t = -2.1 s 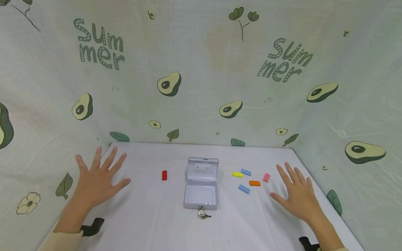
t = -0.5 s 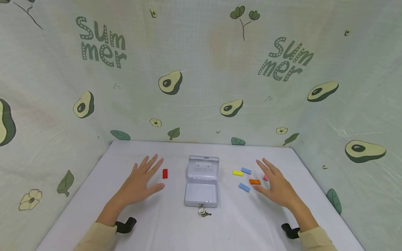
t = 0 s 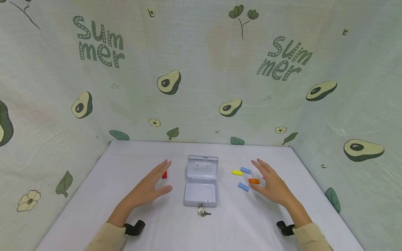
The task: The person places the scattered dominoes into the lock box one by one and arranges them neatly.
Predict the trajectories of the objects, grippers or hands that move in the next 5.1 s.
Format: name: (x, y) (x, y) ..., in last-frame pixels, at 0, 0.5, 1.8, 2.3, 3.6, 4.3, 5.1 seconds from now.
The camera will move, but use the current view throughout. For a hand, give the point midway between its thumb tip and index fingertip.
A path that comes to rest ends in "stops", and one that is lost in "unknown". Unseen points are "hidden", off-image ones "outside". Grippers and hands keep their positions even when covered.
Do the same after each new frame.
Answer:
left hand: (171, 177) (175, 178) (186, 187) (187, 190) stops
right hand: (254, 175) (250, 175) (243, 179) (244, 181) (243, 189) stops

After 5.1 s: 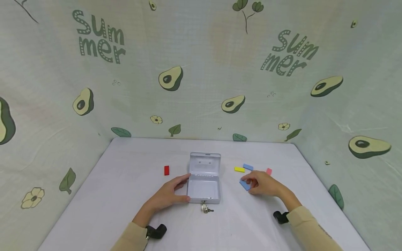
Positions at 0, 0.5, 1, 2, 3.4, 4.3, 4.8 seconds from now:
light blue domino: (245, 185) (244, 185) (244, 185) (243, 186) (239, 183) (222, 181) (217, 181)
right hand: (247, 189) (247, 189) (247, 189) (245, 189) (241, 186) (223, 184) (217, 186)

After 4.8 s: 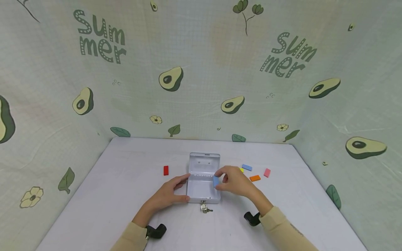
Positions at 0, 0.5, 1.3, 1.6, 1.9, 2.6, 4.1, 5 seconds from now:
light blue domino: (216, 181) (213, 182) (205, 184) (203, 186) (201, 186) (196, 187) (192, 188) (191, 188)
right hand: (216, 185) (213, 185) (204, 188) (203, 190) (200, 190) (195, 190) (191, 192) (190, 192)

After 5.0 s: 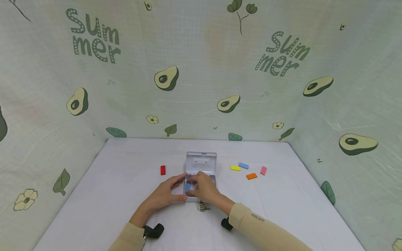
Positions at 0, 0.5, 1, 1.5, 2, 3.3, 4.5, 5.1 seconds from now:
right hand: (187, 191) (187, 191) (187, 191) (191, 190) (197, 190) (232, 184) (255, 180) (253, 181)

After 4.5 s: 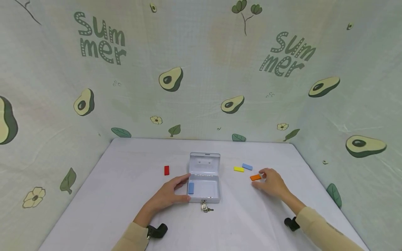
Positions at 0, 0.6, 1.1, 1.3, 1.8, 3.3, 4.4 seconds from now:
orange domino: (256, 177) (255, 178) (255, 179) (255, 180) (253, 180) (220, 178) (212, 181)
right hand: (259, 181) (257, 182) (256, 183) (257, 183) (256, 183) (222, 182) (212, 185)

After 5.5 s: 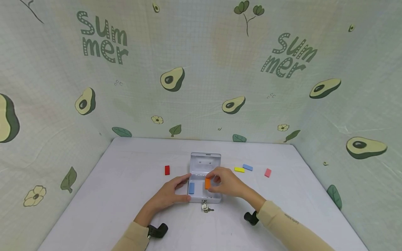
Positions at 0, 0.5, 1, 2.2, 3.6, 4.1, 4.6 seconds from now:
orange domino: (207, 183) (205, 185) (203, 187) (199, 188) stops
right hand: (208, 188) (206, 189) (203, 190) (199, 191) stops

